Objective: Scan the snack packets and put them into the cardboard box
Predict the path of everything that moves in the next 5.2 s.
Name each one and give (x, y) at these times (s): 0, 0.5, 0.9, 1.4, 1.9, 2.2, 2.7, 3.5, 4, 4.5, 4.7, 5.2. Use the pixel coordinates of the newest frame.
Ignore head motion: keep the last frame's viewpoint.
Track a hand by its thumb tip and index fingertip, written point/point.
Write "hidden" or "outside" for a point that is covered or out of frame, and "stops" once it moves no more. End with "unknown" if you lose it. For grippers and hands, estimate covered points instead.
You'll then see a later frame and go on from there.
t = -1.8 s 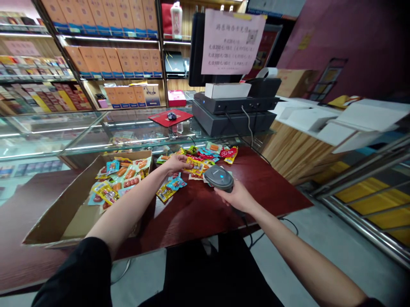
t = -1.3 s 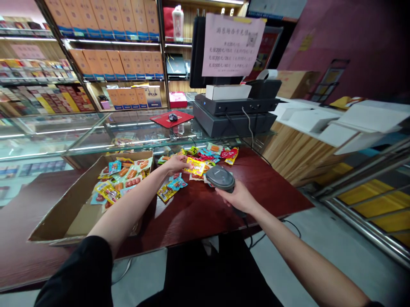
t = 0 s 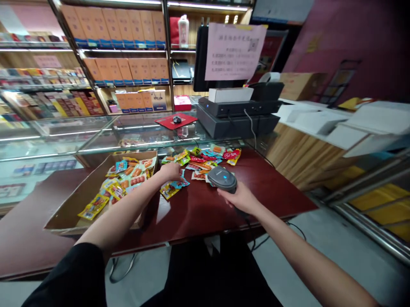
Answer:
gray handheld barcode scanner: (222, 179) (219, 182) (217, 184) (217, 183) (204, 181) (203, 181) (219, 181) (207, 179) (209, 177) (198, 160) (197, 151) (199, 157)
small blue snack packet: (177, 183) (183, 181) (189, 174) (188, 173) (143, 188) (109, 198) stops
small yellow snack packet: (168, 191) (168, 191) (168, 191) (168, 191) (168, 191) (168, 191) (172, 189) (183, 167) (183, 165) hidden hidden hidden
left hand: (186, 184)/(181, 177) (184, 184)/(181, 179) (191, 177)/(189, 173) (191, 175)/(188, 172) unknown
right hand: (216, 190)/(222, 192) (216, 194)/(220, 194) (213, 196)/(216, 195) (213, 196)/(217, 195) (201, 194)/(204, 193) (199, 195)/(203, 193) (215, 194)/(220, 195) (204, 191)/(207, 190) (204, 190)/(208, 190) (200, 170)/(197, 165) (197, 163)/(197, 161) (199, 165)/(197, 164)

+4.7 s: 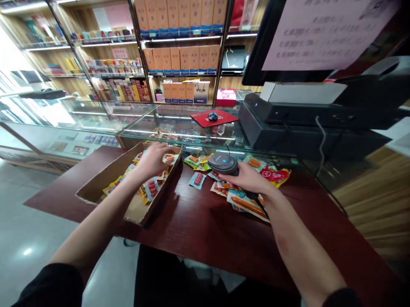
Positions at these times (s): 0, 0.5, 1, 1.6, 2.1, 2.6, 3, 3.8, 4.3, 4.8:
gray handheld barcode scanner: (223, 163) (224, 169) (223, 170) (225, 169) (229, 166) (239, 161) (226, 169) (214, 179) (214, 179) (221, 172)
small blue sausage snack packet: (198, 180) (198, 173) (196, 160) (193, 159) (145, 155) (135, 172) (135, 172) (135, 172) (135, 172) hidden
small yellow snack packet: hidden hidden hidden hidden (207, 159) (207, 159) (199, 165) (184, 169) (181, 167) hidden
left hand: (172, 161)/(175, 156) (195, 177)/(202, 171) (197, 160)/(192, 157) (194, 159)/(189, 154) (153, 146)/(149, 149) (207, 159)/(211, 153) (202, 163)/(198, 159) (185, 170)/(177, 167) (181, 166)/(174, 165) unknown
right hand: (219, 178)/(219, 174) (221, 180)/(220, 176) (219, 181)/(219, 177) (220, 181)/(220, 177) (224, 178)/(222, 171) (234, 173)/(232, 171) (224, 181)/(222, 173) (212, 191)/(209, 176) (212, 191)/(210, 179) (219, 186)/(216, 178)

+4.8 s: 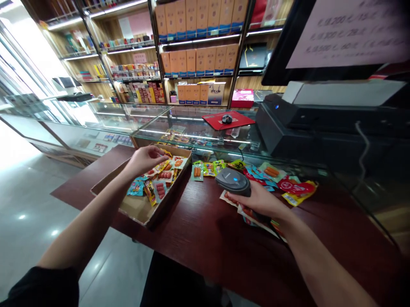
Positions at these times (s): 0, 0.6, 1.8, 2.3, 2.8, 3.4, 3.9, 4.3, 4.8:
gray handheld barcode scanner: (233, 181) (267, 172) (215, 198) (216, 197) (217, 197) (255, 182) (252, 182) (231, 187) (217, 199)
small lime-green snack packet: (199, 165) (216, 170) (192, 183) (192, 182) (172, 179) (148, 175) (148, 175) hidden hidden
small yellow snack packet: (209, 169) (209, 169) (209, 169) (209, 169) (209, 169) (209, 169) (210, 170) (202, 171) (191, 183)
right hand: (229, 195)/(227, 186) (262, 186)/(261, 181) (214, 214)/(211, 205) (213, 214)/(210, 202) (215, 213)/(213, 199) (252, 199)/(244, 186) (250, 196)/(242, 184) (230, 201)/(225, 185) (216, 214)/(211, 203)

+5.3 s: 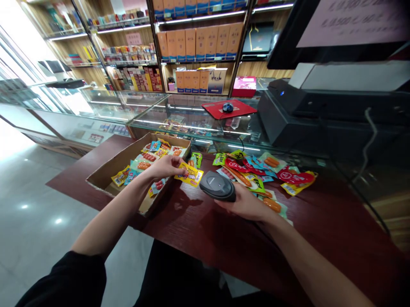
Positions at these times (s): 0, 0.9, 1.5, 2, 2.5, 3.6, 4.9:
gray handheld barcode scanner: (217, 187) (219, 185) (254, 167) (257, 164) (229, 178) (219, 188) (230, 184)
small lime-green snack packet: (219, 159) (219, 159) (219, 159) (221, 162) (200, 167) (190, 170) (144, 178)
left hand: (186, 174)/(186, 170) (129, 151)/(127, 152) (211, 163)/(211, 160) (219, 168)/(222, 161) (196, 169)/(195, 166) (185, 170)/(184, 165) (176, 163)/(173, 161)
right hand: (216, 203)/(212, 188) (216, 200)/(213, 189) (245, 182)/(244, 180) (251, 178)/(250, 178) (226, 192)/(223, 178) (218, 205)/(213, 193) (228, 199)/(222, 183)

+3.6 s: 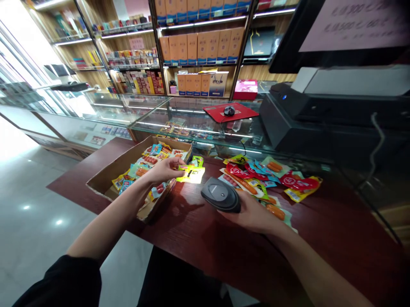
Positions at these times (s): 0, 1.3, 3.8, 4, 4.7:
gray handheld barcode scanner: (220, 194) (232, 190) (234, 187) (235, 186) (244, 180)
small lime-green snack packet: (191, 175) (144, 181) stops
small lime-green snack packet: (192, 170) (192, 170) (129, 164) (119, 187) (119, 187)
left hand: (186, 175)/(185, 170) (177, 168)/(174, 166) (131, 152)/(128, 151) (147, 158)/(143, 156) (200, 164)/(202, 159)
right hand: (220, 212)/(214, 199) (229, 206)/(224, 189) (232, 202)/(227, 188) (232, 202)/(228, 189) (239, 196)/(233, 179)

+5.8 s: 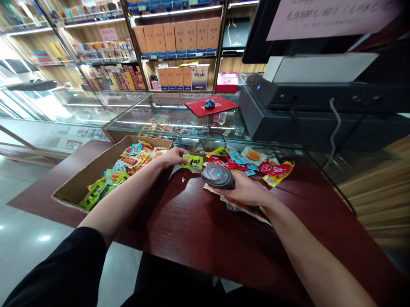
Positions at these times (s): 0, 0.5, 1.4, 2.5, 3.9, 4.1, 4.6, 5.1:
gray handheld barcode scanner: (218, 177) (218, 176) (234, 181) (285, 224) (196, 211) (191, 216) (176, 209) (280, 236)
small lime-green snack packet: (193, 162) (193, 163) (118, 199) (118, 199) (118, 199) (118, 199) (118, 199) hidden
long yellow sausage packet: hidden hidden (244, 210) hidden (181, 154) (154, 145) (104, 184) (104, 184)
left hand: (191, 165)/(189, 159) (191, 166)/(190, 160) (174, 167)/(173, 164) unknown
right hand: (214, 190)/(212, 175) (215, 191)/(212, 177) (227, 198)/(223, 180) (264, 238)/(276, 249) (180, 225)/(190, 219) (172, 232)/(185, 231) (160, 227)/(174, 228) (257, 243)/(261, 251)

